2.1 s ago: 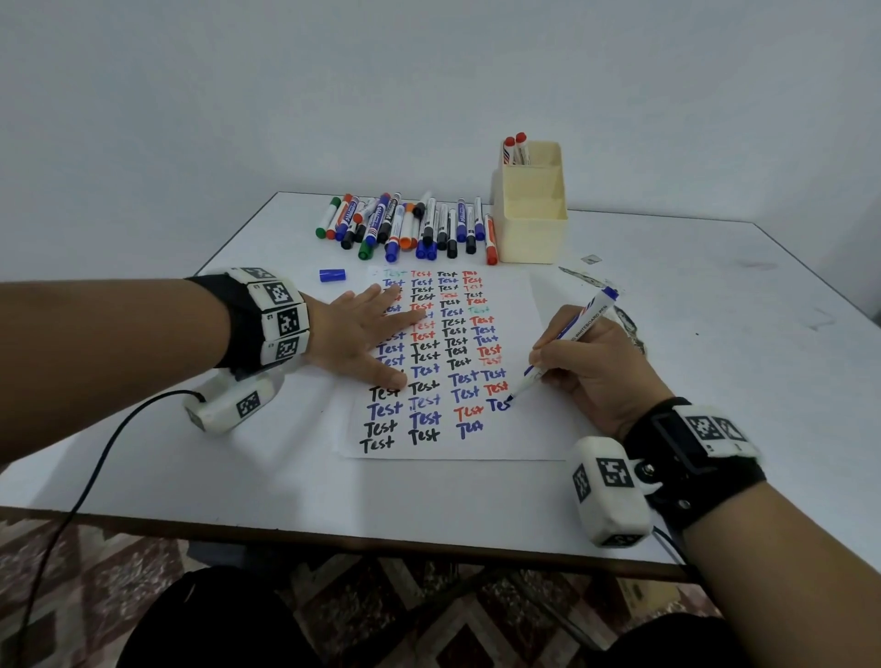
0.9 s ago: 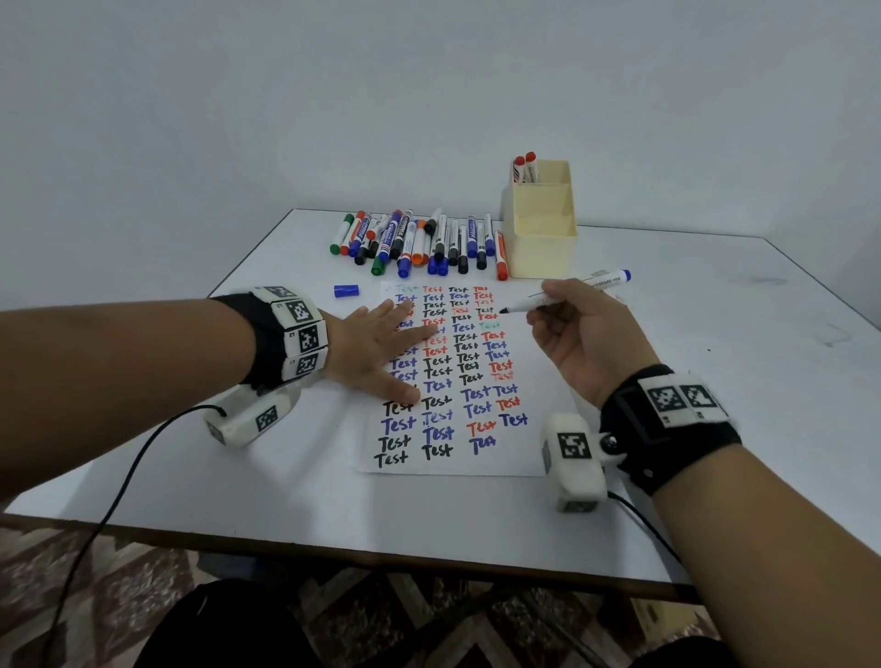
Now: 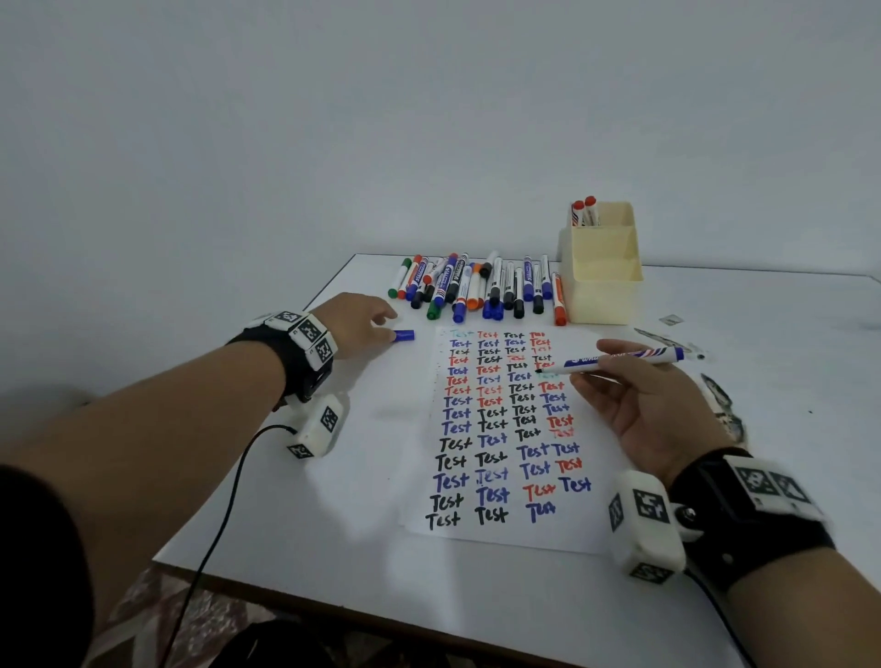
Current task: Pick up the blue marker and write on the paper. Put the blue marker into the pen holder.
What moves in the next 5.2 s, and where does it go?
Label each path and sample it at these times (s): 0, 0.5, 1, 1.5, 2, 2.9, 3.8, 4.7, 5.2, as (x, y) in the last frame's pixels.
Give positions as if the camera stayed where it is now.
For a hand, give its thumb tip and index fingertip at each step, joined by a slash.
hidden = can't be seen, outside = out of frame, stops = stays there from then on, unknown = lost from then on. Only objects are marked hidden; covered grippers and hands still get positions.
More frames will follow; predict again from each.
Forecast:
blue marker: (613, 361) (603, 361) (601, 355) (592, 363) (585, 366) (569, 328) (606, 192) (624, 212) (624, 212)
blue marker cap: (403, 335) (429, 340) (504, 352) (520, 360) (518, 370) (510, 356) hidden hidden hidden
left hand: (395, 334)/(394, 317) (428, 343)/(425, 337) (500, 358)/(506, 346) (511, 358)/(519, 359) (516, 373)/(515, 364) (444, 410)/(448, 340) (445, 409)/(452, 339) (445, 411)/(453, 340) (441, 371)/(440, 333)
right hand: (603, 359)/(598, 347) (595, 365)/(589, 352) (599, 357)/(596, 347) (586, 360)/(585, 351) (582, 361)/(574, 357) (580, 320)/(579, 313) (620, 176)/(625, 168) (512, 290)/(511, 296) (559, 346)/(543, 351)

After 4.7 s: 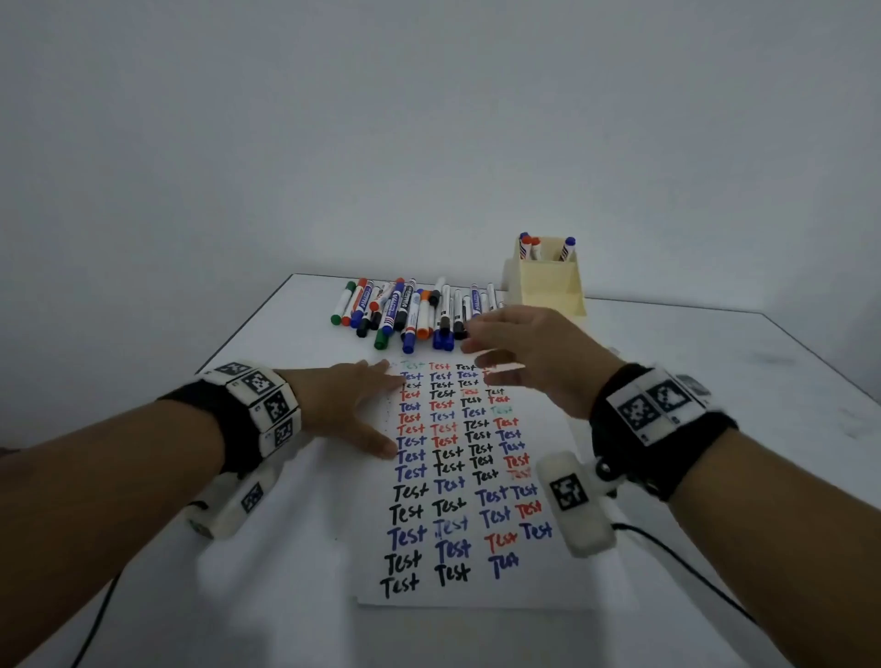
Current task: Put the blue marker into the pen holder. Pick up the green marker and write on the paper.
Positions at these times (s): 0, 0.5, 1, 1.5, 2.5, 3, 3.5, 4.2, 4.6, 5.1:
green marker: (343, 302) (343, 302) (343, 302) (328, 307) (514, 373) (551, 379) (523, 380) stops
green marker cap: (336, 318) (336, 318) (336, 318) (376, 343) (490, 416) (489, 395) (467, 384) (395, 357) (359, 343) (351, 348)
left hand: (398, 454)/(404, 373) (392, 408)/(390, 365) (343, 339)/(340, 300) (311, 320)/(306, 316) (557, 325)/(548, 318) (489, 398)/(481, 387) (482, 397)/(484, 379) (504, 390)/(492, 384) (370, 352)/(365, 343) (339, 353)/(344, 336)
right hand: (471, 327)/(467, 331) (514, 383)/(498, 387) (504, 395)/(491, 397) (493, 422)/(486, 411) (494, 400)/(487, 398) (505, 392)/(509, 383) (520, 372)/(515, 375) (521, 373)/(508, 371) (528, 367)/(514, 376) (529, 370)/(508, 377)

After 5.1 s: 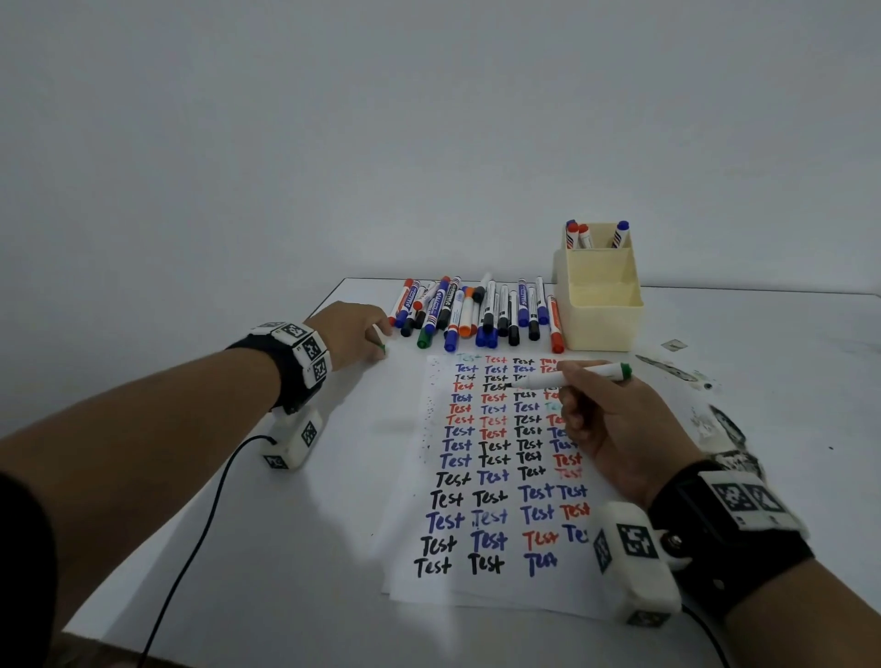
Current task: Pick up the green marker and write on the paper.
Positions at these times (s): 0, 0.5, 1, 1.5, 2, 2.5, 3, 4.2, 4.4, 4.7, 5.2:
green marker: (570, 377) (570, 376) (584, 376) (625, 440) (651, 503) (643, 507) (647, 503) (659, 498) (664, 490) (662, 460) (603, 382)
green marker cap: (392, 347) (383, 352) (374, 356) stops
left hand: (382, 353)/(387, 336) (423, 372)/(414, 321) (462, 505)/(483, 402) stops
right hand: (569, 366)/(549, 373) (569, 363)/(557, 372) (588, 356)/(570, 364) (581, 450)/(590, 429) (598, 517)/(616, 518) (588, 526)/(606, 531) (596, 527)/(626, 536) (609, 521)/(633, 528) (606, 510)/(628, 514) (608, 462)/(618, 461) (581, 373)/(580, 370)

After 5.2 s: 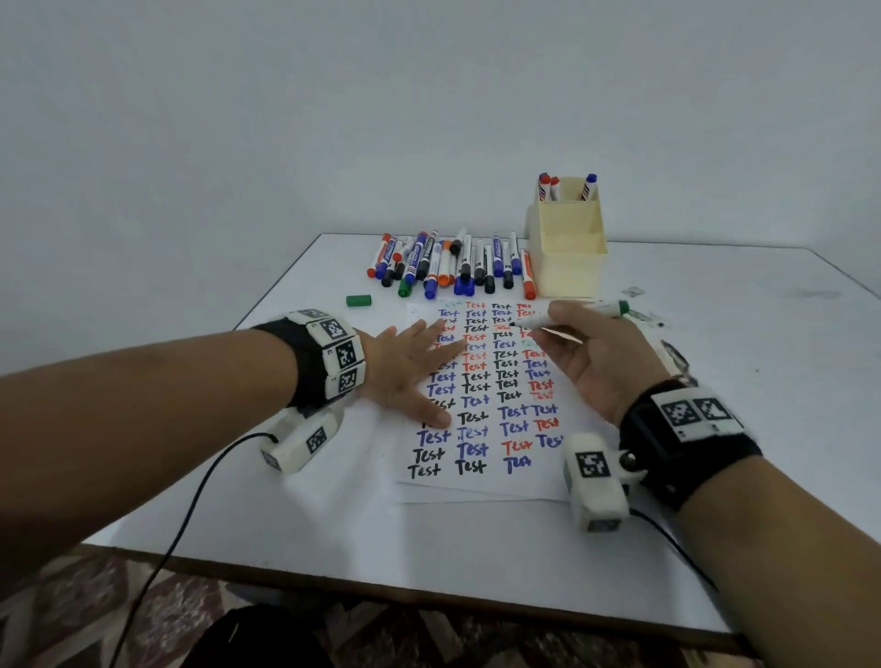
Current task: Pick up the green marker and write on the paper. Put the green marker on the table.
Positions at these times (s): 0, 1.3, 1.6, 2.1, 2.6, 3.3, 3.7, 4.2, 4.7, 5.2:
green marker: (571, 315) (540, 320) (544, 319) (542, 323) (537, 325) (545, 321) (575, 300) (636, 304) (680, 333) (691, 335)
green marker cap: (358, 300) (467, 317) (476, 317) (484, 324) (484, 328) (495, 321) (520, 288) (591, 303) (659, 309) (671, 308)
left hand: (448, 423)/(462, 340) (462, 324)/(469, 315) (471, 323)/(482, 314) (481, 329)/(490, 319) (473, 325)/(482, 331) (491, 317)/(489, 312) (452, 375)/(447, 326) (443, 379)/(435, 331) (449, 380)/(442, 332) (450, 380)/(443, 332)
right hand: (551, 308)/(551, 306) (544, 320)/(544, 311) (546, 319)/(545, 311) (544, 322)/(543, 315) (537, 328)/(537, 319) (547, 318)/(544, 314) (585, 303)/(583, 296) (640, 310)/(645, 308) (668, 333)/(689, 334) (670, 340)/(699, 350)

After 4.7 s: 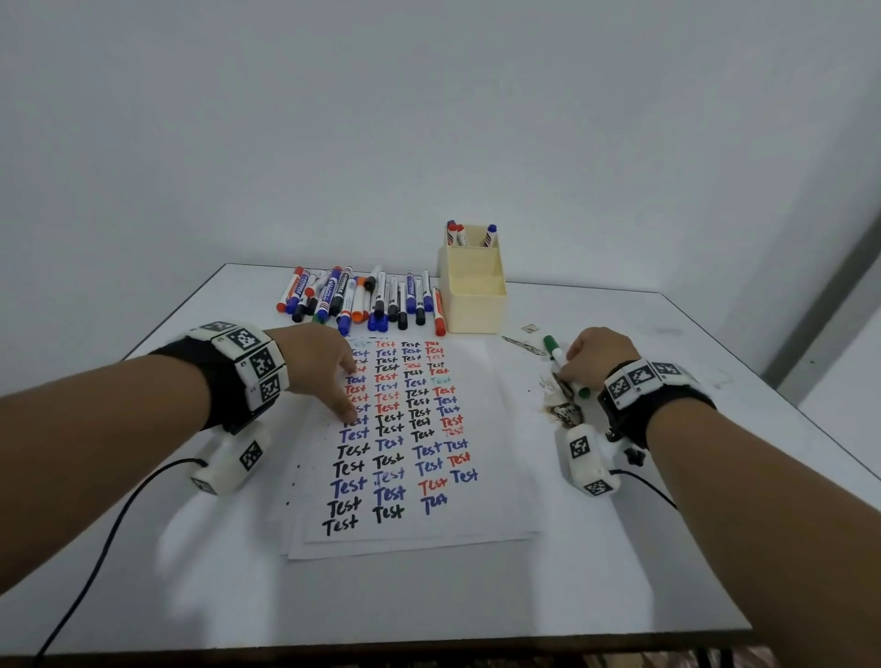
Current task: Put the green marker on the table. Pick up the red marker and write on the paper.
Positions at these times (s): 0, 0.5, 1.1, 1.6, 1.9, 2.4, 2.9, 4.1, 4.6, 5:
red marker: (290, 289) (290, 289) (290, 289) (290, 289) (290, 289) (260, 292) (255, 297) (423, 333) (442, 340) (486, 346)
red marker cap: (281, 307) (281, 307) (281, 307) (281, 307) (281, 307) hidden hidden (358, 356) (321, 348) (298, 344)
left hand: (360, 418)/(354, 368) (362, 417)/(356, 368) (365, 401)/(361, 367) (274, 311)/(270, 295) (270, 313)/(282, 299) (240, 313)/(234, 308) (246, 319)/(244, 311) (402, 379)/(409, 323) (396, 357)/(388, 360) (296, 356)/(329, 320)
right hand: (558, 366)/(574, 366) (560, 372)/(582, 380) (433, 398)/(435, 367) (430, 453)/(421, 390) (429, 455)/(421, 391) (427, 457)/(420, 392) (429, 456)/(422, 390) (408, 344)/(413, 332) (428, 338)/(424, 342) (490, 335)/(485, 343)

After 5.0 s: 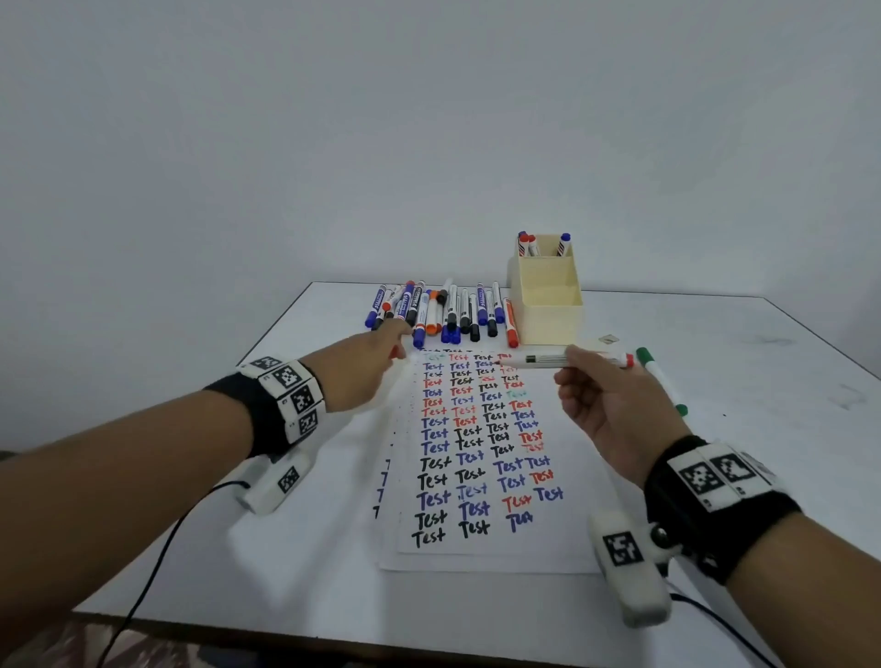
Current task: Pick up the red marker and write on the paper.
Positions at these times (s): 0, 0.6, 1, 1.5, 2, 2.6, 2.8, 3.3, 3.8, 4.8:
red marker: (564, 359) (576, 384) (576, 388) (601, 408) (617, 453) (615, 461) (615, 460) (623, 456) (624, 456) (633, 396)
red marker cap: (381, 357) (355, 351) (351, 357) stops
left hand: (378, 368)/(407, 335) (355, 352)/(361, 342) (438, 451)/(447, 381) (458, 470)/(459, 388) (462, 479)/(458, 395) (462, 481)/(458, 395) (462, 480)/(459, 394) (463, 482)/(459, 395) (461, 481)/(459, 394) (453, 479)/(457, 394)
right hand: (569, 349)/(563, 357) (583, 374)/(574, 382) (584, 372)/(576, 381) (592, 393)/(590, 401) (576, 478)/(582, 467) (571, 487)/(588, 484) (571, 481)/(585, 478) (574, 483)/(593, 479) (578, 482)/(600, 479) (588, 399)/(602, 401)

